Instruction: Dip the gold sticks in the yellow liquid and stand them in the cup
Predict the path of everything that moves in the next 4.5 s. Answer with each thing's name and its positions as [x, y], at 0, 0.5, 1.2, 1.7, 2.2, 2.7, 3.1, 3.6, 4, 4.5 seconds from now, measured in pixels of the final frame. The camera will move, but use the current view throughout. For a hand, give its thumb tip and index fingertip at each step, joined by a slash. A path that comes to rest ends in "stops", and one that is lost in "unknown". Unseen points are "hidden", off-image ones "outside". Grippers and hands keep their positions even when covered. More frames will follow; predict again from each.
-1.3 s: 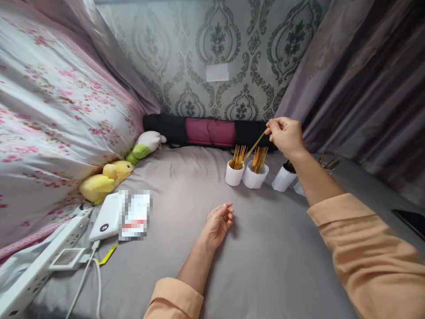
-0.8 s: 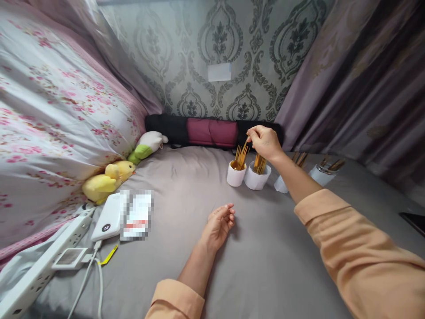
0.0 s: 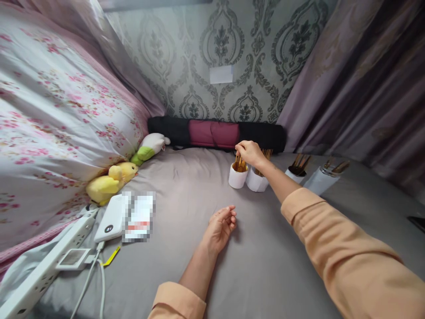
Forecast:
tall white cup of sticks: [321, 180] [321, 180] [321, 180] [321, 180] [321, 180] [321, 180] [322, 186] [324, 185] [332, 173] [324, 165]
left hand: [232, 208]/[234, 207] [231, 208]/[233, 207] [231, 209]/[233, 207] [231, 211]/[232, 207] [231, 214]/[232, 208] [277, 227]/[275, 221] [305, 231]/[306, 227] [291, 223]/[293, 221] [291, 221]/[293, 219] [290, 219]/[293, 218]
right hand: [238, 147]/[235, 152] [238, 146]/[235, 147] [244, 146]/[240, 148] [263, 157]/[259, 160] [308, 173]/[302, 175] [338, 172]/[332, 169] [335, 177]/[328, 175] [332, 171]/[331, 175] [340, 161]/[340, 166] [331, 153]/[330, 155]

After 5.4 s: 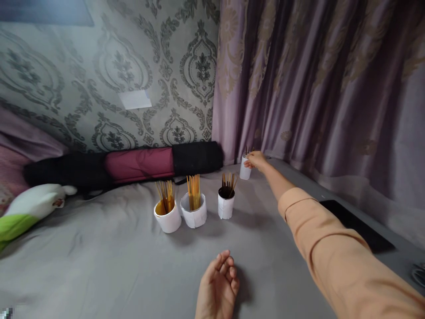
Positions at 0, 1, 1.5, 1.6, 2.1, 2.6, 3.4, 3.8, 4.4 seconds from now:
left hand: [223, 255]/[227, 254] [221, 255]/[226, 252] [218, 254]/[221, 250] [217, 254]/[220, 250] [215, 253]/[216, 248] stops
right hand: [244, 156]/[244, 158] [245, 155]/[244, 155] [247, 160]/[245, 159] [246, 164]/[244, 163] [246, 179]/[243, 180] [242, 188]/[240, 193] [227, 198]/[226, 200] [226, 197]/[228, 203] [231, 192]/[232, 198]

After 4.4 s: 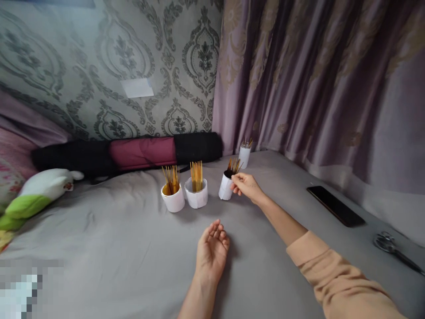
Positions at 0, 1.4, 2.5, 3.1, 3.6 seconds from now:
white cup with dark interior and sticks: [226, 186] [250, 164] stops
right hand: [231, 176]/[232, 181] [253, 156]/[251, 159] [250, 156]/[248, 159] stops

